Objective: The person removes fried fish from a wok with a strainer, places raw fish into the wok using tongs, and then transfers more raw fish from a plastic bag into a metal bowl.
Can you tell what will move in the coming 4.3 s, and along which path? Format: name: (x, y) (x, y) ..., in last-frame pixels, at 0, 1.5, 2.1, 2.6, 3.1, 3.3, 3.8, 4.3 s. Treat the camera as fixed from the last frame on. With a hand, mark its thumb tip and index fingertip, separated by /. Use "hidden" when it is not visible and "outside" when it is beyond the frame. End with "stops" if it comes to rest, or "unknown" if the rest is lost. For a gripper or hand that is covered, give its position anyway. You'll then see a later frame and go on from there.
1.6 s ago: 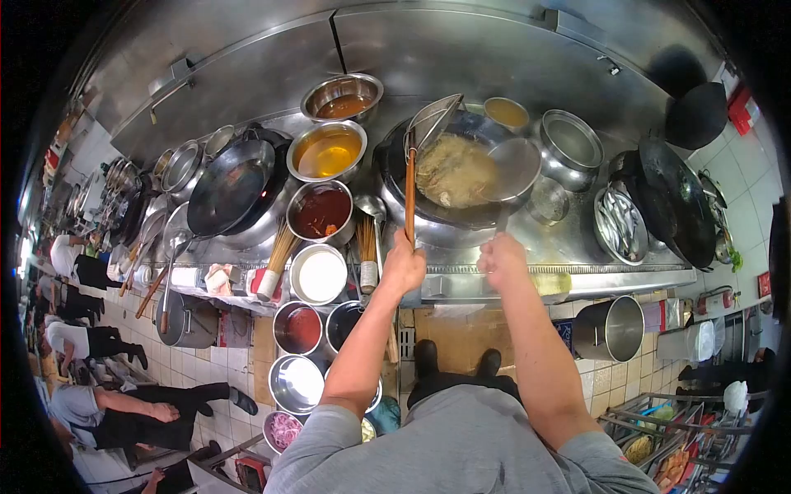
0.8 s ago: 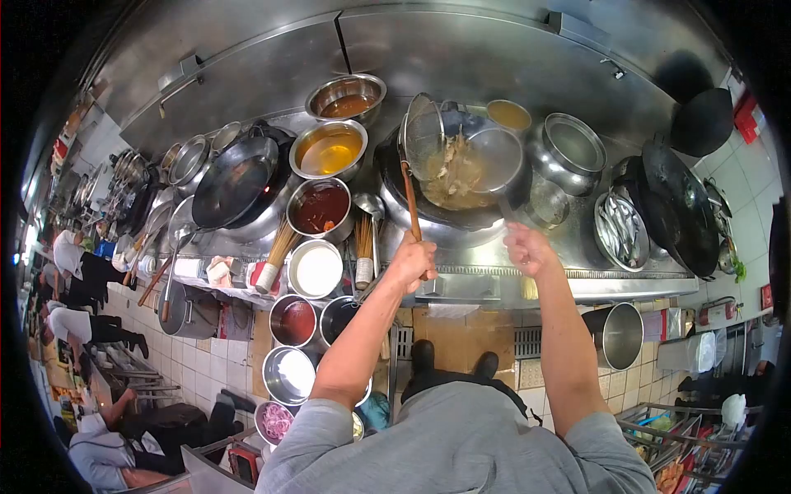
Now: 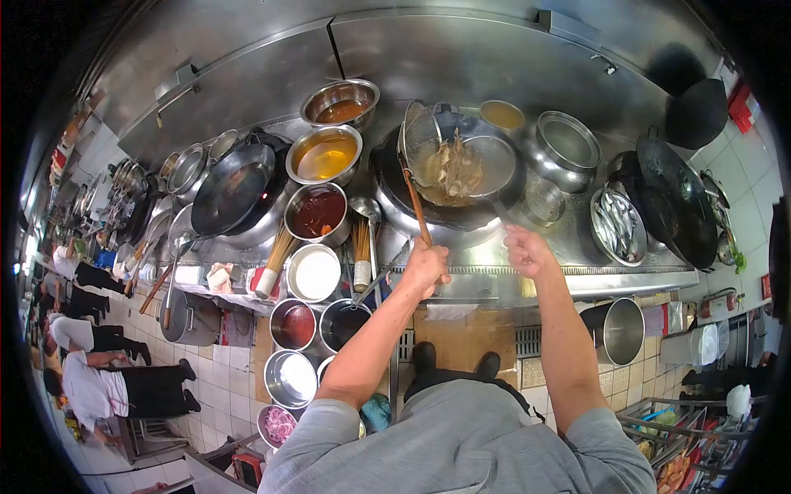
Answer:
wire strainer with wooden handle: (420, 142) (440, 144) (420, 112) (430, 127) (512, 116) (546, 126) (555, 190) (550, 195)
fine mesh skimmer with metal handle: (487, 163) (525, 124) (469, 159) (461, 175) (597, 163) (584, 175) (579, 219) hidden
batch of fried fish: (454, 167) (448, 148) (436, 115) (443, 131) (531, 123) (563, 133) (563, 199) (555, 202)
left hand: (446, 251)/(434, 244) (445, 235)/(454, 228) (425, 223)/(441, 210) (430, 237)/(446, 222) (534, 232)/(550, 218) (580, 242)/(591, 229) (571, 275)/(578, 268) (500, 277)/(491, 272)
right hand: (510, 236)/(510, 226) (552, 226)/(550, 207) (501, 229)/(500, 223) (514, 247)/(510, 239) (607, 268)/(606, 253) (605, 258)/(605, 242) (567, 279)/(556, 280) (558, 282)/(545, 287)

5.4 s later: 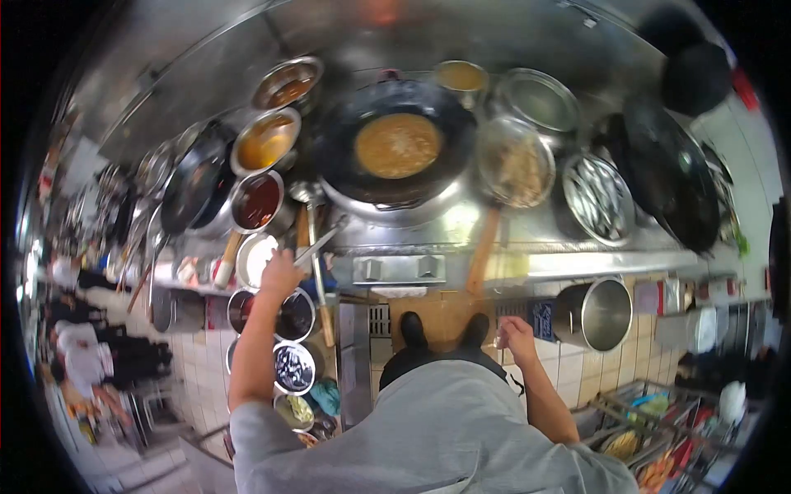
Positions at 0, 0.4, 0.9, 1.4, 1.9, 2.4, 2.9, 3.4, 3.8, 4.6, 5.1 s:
metal tongs: (318, 245) (300, 220) (558, 230) (620, 209) (620, 196) (622, 175) (449, 144) (480, 128) (631, 199) (646, 220) (490, 154)
raw silver fish: hidden hidden hidden hidden hidden (596, 150) (431, 147) (414, 146) (414, 146) hidden hidden
left hand: (299, 272)/(287, 257) (273, 282)/(265, 278) (564, 279)/(569, 258) (455, 334)/(451, 326) (409, 388)/(405, 386) (396, 370)/(396, 373) (380, 394)/(385, 397) (382, 400)/(381, 406) (405, 386)/(406, 388) (437, 395)/(437, 399) (403, 385)/(404, 386)
right hand: (502, 320)/(499, 322) (505, 345)/(491, 344) (563, 249)/(552, 239) (642, 223)/(648, 231) (641, 220)/(645, 222) (642, 192)/(644, 189) (463, 151)/(480, 152) (496, 143)/(517, 143) (658, 221)/(665, 218) (672, 240)/(676, 239) (526, 174)/(533, 169)

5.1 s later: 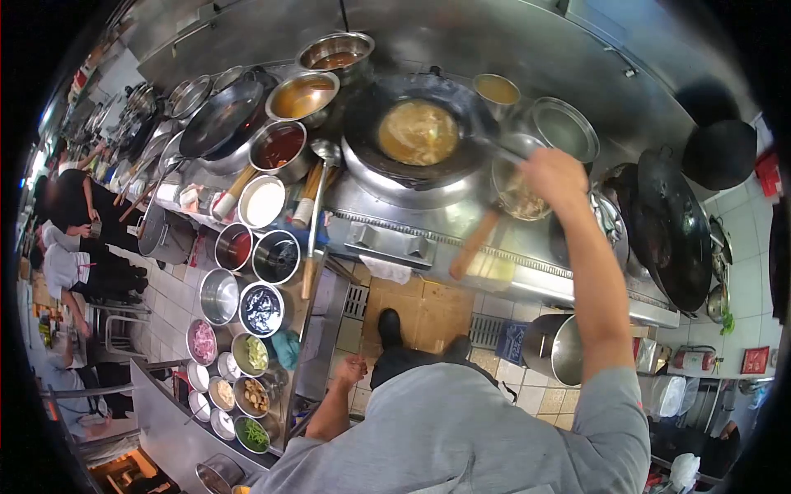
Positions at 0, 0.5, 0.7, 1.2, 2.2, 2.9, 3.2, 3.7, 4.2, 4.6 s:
metal tongs: (503, 151) (411, 132) (429, 129) (625, 251) (620, 241) (614, 198) (466, 141) (398, 122) (615, 181) (614, 249)
raw silver fish: (477, 146) (419, 136) (420, 145) (420, 145) hidden hidden hidden hidden hidden hidden
raw silver fish: hidden hidden hidden hidden (606, 214) (597, 173) (441, 126) (389, 131) hidden hidden
left hand: (364, 360)/(364, 361) (345, 401)/(346, 404) (353, 397)/(357, 402) (388, 385)/(387, 389) (387, 392)/(387, 395) (384, 392)/(381, 394) (369, 358)/(370, 357) (342, 400)/(341, 405) (376, 370)/(370, 379) (395, 390)/(393, 395)
right hand: (531, 169)/(538, 169) (424, 141)/(428, 141) (451, 145)/(458, 148) (634, 275)/(641, 275) (638, 262)/(639, 261) (632, 223)/(636, 222) (489, 153)/(499, 154) (409, 130)/(418, 129) (626, 201)/(632, 204) (620, 272)/(625, 272)

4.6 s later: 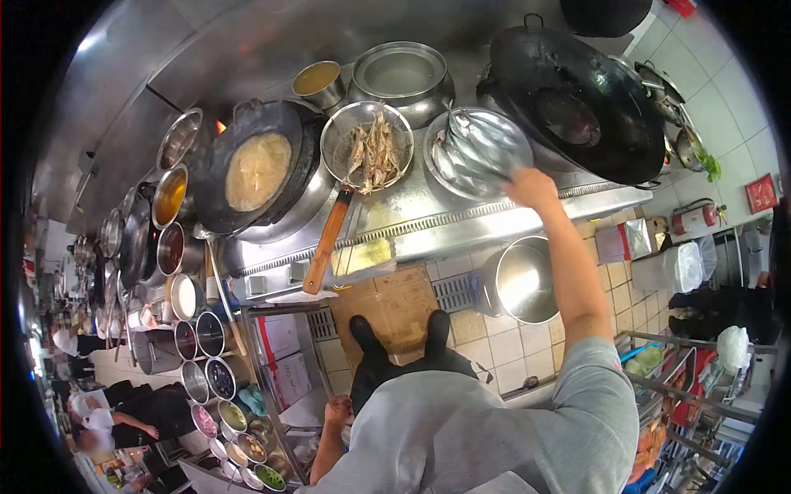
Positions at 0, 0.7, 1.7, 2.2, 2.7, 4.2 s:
metal tongs: (486, 165) (487, 144) (203, 196) (461, 139) (474, 165) (285, 124)
raw silver fish: hidden (454, 136) (193, 205) hidden hidden hidden
left hand: (350, 400)/(352, 405) (351, 399)/(352, 396) (329, 420)/(329, 421) (333, 393)/(339, 395) (352, 398)/(355, 403) (333, 417)/(336, 419)
right hand: (506, 187)/(518, 182) (509, 162)/(518, 152) (213, 201)/(225, 191) (489, 163)/(509, 156) (495, 188)/(502, 185) (307, 131)/(323, 119)

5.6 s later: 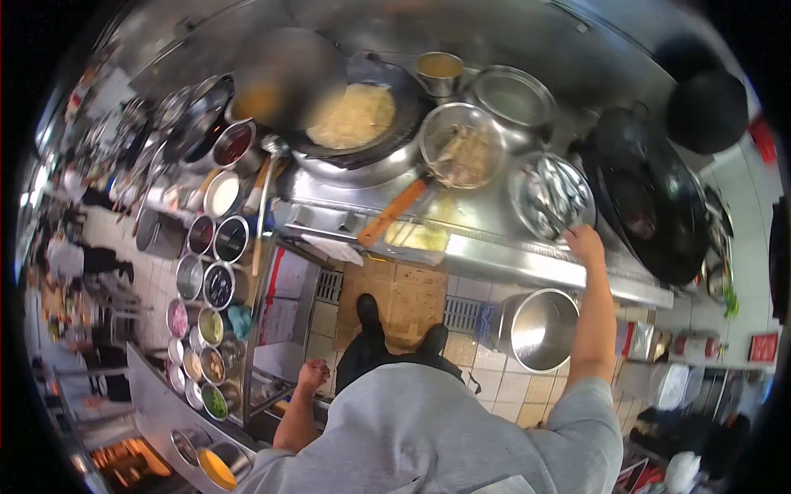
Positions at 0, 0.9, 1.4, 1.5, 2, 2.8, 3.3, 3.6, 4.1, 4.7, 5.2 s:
metal tongs: (552, 216) (381, 107) (424, 84) (481, 88) (565, 204) (559, 161) (327, 117) (308, 119) (515, 134) (567, 191) (570, 199)
raw silver fish: (536, 198) (379, 103) (375, 106) (375, 106) hidden hidden hidden hidden hidden hidden hidden
raw silver fish: hidden hidden hidden hidden hidden (529, 125) (376, 119) (318, 126) (318, 120) (318, 113) (318, 113)
left hand: (322, 366)/(327, 365) (300, 331)/(301, 328) (305, 364)/(302, 366) (310, 359)/(307, 365) (321, 339)/(322, 340) (328, 368)/(328, 372) (297, 357)/(300, 361) (285, 375)/(288, 380) (312, 346)/(309, 353) (337, 365)/(337, 364) (339, 374)/(338, 381)
right hand: (565, 234)/(569, 236) (396, 112)/(404, 120) (438, 95)/(459, 95) (499, 108)/(518, 113) (579, 232)/(587, 233) (580, 185)/(581, 179) (342, 124)/(355, 117) (318, 124)/(331, 118) (519, 148)/(533, 153) (585, 214)/(587, 215) (586, 218)/(589, 221)

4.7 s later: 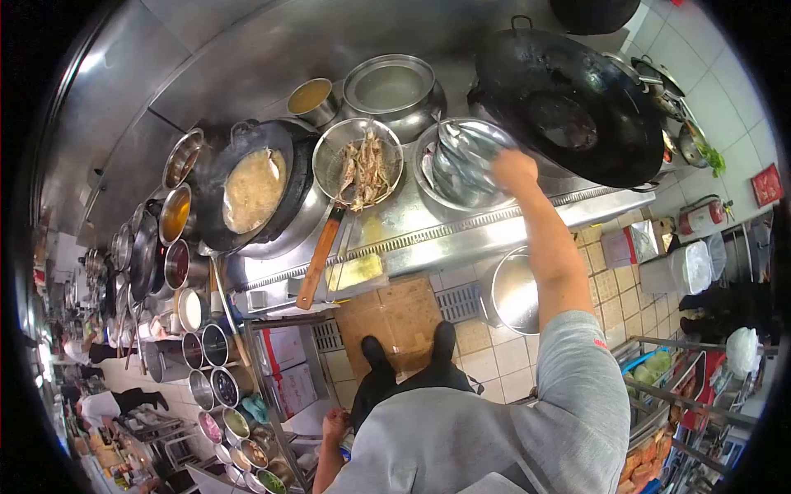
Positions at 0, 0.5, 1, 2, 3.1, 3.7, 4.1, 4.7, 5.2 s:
metal tongs: (470, 153) (478, 158) (409, 138) (203, 246) (467, 158) (455, 144) (254, 184) (235, 195) (220, 212)
raw silver fish: hidden (443, 143) (403, 111) (248, 222) stops
raw silver fish: hidden hidden hidden hidden hidden (409, 135) (237, 198) (225, 227) (223, 227)
left hand: (346, 412)/(347, 411) (353, 419)/(355, 425) (338, 404)/(341, 405) (324, 422)/(322, 428) (359, 430)/(359, 431) (352, 407)/(354, 408) (344, 406)/(346, 406) (336, 410)/(337, 416) (324, 405)/(326, 406)
right hand: (499, 166)/(504, 164) (504, 168)/(511, 169) (432, 151)/(440, 139) (221, 244)/(227, 240) (497, 172)/(499, 171) (485, 161)/(486, 141) (280, 174)/(275, 158) (243, 181)/(241, 170) (233, 199)/(239, 189)

